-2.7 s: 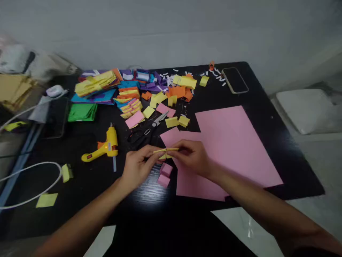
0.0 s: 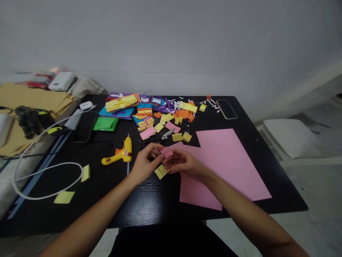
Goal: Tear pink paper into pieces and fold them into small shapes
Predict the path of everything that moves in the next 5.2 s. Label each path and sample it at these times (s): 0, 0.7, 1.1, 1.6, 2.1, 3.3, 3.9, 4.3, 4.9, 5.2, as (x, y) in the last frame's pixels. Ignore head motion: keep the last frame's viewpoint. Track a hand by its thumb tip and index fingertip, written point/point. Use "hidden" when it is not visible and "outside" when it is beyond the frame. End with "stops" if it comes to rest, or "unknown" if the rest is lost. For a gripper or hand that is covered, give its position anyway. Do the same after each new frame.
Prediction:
small folded pink paper: (167, 153) (160, 153) (161, 153) (163, 156) (167, 154) (170, 159) (184, 134) (179, 126) (176, 130) (176, 130)
small folded pink paper: (171, 185) (171, 185) (166, 172) (165, 160) (168, 157) (172, 162) (186, 136) (181, 128) hidden hidden
left hand: (165, 154)/(165, 150) (163, 152)/(160, 150) (163, 151)/(161, 143) (167, 153)/(161, 155) (168, 154)/(160, 153) (169, 157)/(167, 153) (162, 148)/(161, 139) (159, 147)/(160, 139) stops
right hand: (169, 171)/(166, 157) (170, 164)/(165, 160) (165, 171)/(164, 174) (170, 155)/(169, 153) (167, 162)/(170, 145) (168, 156)/(170, 158) (184, 133)/(188, 132) (179, 126)/(184, 125) (174, 127)/(176, 126) (178, 125)/(180, 124)

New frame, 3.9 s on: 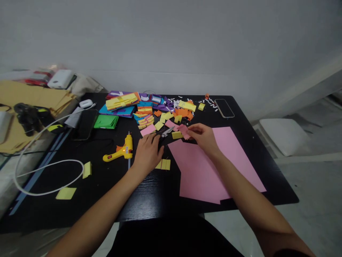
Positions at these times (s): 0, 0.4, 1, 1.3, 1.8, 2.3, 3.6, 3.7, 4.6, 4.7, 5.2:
small folded pink paper: (184, 131) (179, 124) (175, 128) stops
small folded pink paper: (185, 133) (180, 126) hidden hidden hidden hidden hidden hidden hidden hidden hidden
small folded yellow paper: (178, 119) (178, 119) (178, 119) (178, 118) (177, 119) (164, 134) (160, 141) (160, 141) (161, 143) (163, 144) (163, 147)
small folded yellow paper: (168, 116) (168, 116) (168, 116) (168, 116) (168, 116) (168, 116) (171, 114) (170, 123) (162, 140) (162, 141) (163, 144)
left hand: (162, 146)/(161, 136) (159, 144)/(160, 137) (159, 143)/(161, 136) (159, 144)/(161, 137) (162, 144)/(161, 137) (161, 142)/(156, 131) (155, 139)/(156, 137) (156, 138)/(156, 138) (159, 140)/(153, 137) (160, 141)/(157, 139) (161, 143)/(160, 142)
right hand: (184, 130)/(187, 129) (179, 124)/(183, 124) (174, 125)/(175, 124) (178, 123)/(180, 122) (181, 117)/(178, 115) (163, 132)/(165, 130) (175, 117)/(171, 118) (175, 122)/(170, 124) (168, 133)/(168, 133) (169, 124)/(166, 124) (165, 124)/(163, 127)

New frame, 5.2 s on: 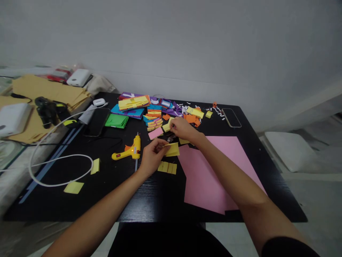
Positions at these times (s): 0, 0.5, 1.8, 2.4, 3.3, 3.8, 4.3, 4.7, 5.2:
small folded yellow paper: (172, 150) (169, 147) (172, 152) (178, 151) (189, 114) (191, 116) stops
small folded yellow paper: (172, 147) (169, 144) (171, 150) (177, 151) (189, 114) hidden hidden hidden hidden
small folded yellow paper: (167, 127) (176, 142) (172, 148) (178, 150) (189, 114) hidden hidden hidden hidden
small folded yellow paper: (172, 122) (172, 122) (172, 122) (172, 122) (172, 122) (171, 120) (172, 116) (180, 127) (180, 129)
left hand: (170, 146)/(169, 145) (168, 142)/(163, 142) (172, 149)/(170, 141) (172, 151)/(170, 153) (167, 150)/(171, 148) (166, 151)/(167, 142) (164, 149)/(167, 143) (164, 148)/(166, 143) (166, 147)/(169, 142)
right hand: (173, 128)/(172, 130) (179, 148)/(181, 146) (174, 152)/(172, 149) (179, 147)/(179, 144) (188, 112)/(183, 111) (168, 122)/(172, 116) (173, 116)/(171, 116) (185, 129)/(183, 128) (181, 135)/(180, 136)

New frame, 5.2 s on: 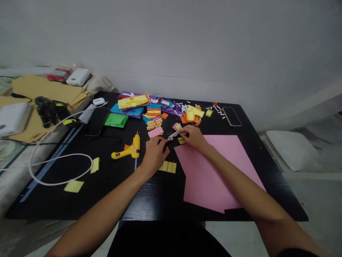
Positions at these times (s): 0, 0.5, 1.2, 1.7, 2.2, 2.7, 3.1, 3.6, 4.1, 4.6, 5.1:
small folded orange paper: hidden hidden (183, 118) (183, 128) (182, 131) (180, 132) (179, 132) (181, 132) (179, 133) (178, 131) (181, 129)
right hand: (181, 134)/(180, 135) (168, 116)/(168, 115) (184, 116)/(181, 114) (182, 128)/(181, 122) (181, 129)/(180, 125) (177, 136)/(177, 130) (177, 136)/(177, 132) (178, 134)/(179, 133) (177, 135)/(178, 135) (177, 135)/(175, 133) (183, 128)/(180, 127)

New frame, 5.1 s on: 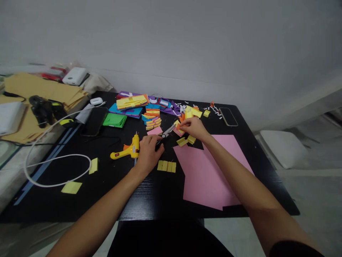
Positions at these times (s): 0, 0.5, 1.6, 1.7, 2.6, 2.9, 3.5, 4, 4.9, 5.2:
segmented yellow paper strip: (167, 166) (167, 166) (167, 166) (167, 166) (167, 166) (167, 166) (167, 166) (167, 166) (171, 161) (168, 158)
folded yellow paper rectangle: (182, 141) (182, 141) (182, 141) (182, 142) (188, 114) (186, 111) (188, 117) stops
left hand: (160, 144)/(162, 139) (164, 147)/(167, 142) (164, 146)/(168, 146) (165, 146)/(168, 146) (165, 147)/(169, 147) (165, 148)/(169, 147) (164, 147)/(168, 146) (167, 150)/(170, 149) (173, 166)/(173, 159) (172, 163)/(173, 155)
right hand: (182, 128)/(179, 127) (179, 132)/(178, 131) (188, 140)/(183, 135) (187, 140)/(183, 136) (191, 109)/(189, 109) (186, 112)/(188, 111) (192, 115)/(190, 115) (186, 168)/(188, 151) (186, 166)/(189, 153) (185, 164)/(184, 150)

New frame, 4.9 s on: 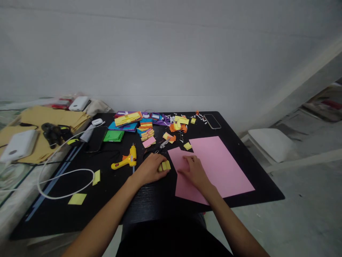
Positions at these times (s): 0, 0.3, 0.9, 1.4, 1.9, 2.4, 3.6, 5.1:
segmented yellow paper strip: (165, 166) (162, 162) (159, 170) (158, 172) stops
pink paper strip: (176, 156) (176, 156) (176, 156) (176, 156) (174, 156) (195, 135) (196, 128) (196, 128)
left hand: (167, 170)/(166, 164) (166, 167)/(166, 160) (161, 169)/(162, 165) (124, 164)/(127, 157) (116, 160)/(117, 156) (148, 176)/(152, 174) (148, 178)/(152, 178) (157, 158)/(159, 151)
right hand: (180, 169)/(181, 157) (178, 166)/(176, 155) (166, 165)/(167, 165) (181, 165)/(181, 152) (182, 167)/(179, 158) (198, 138)/(196, 134) (193, 120)/(189, 119) (172, 138)/(171, 139)

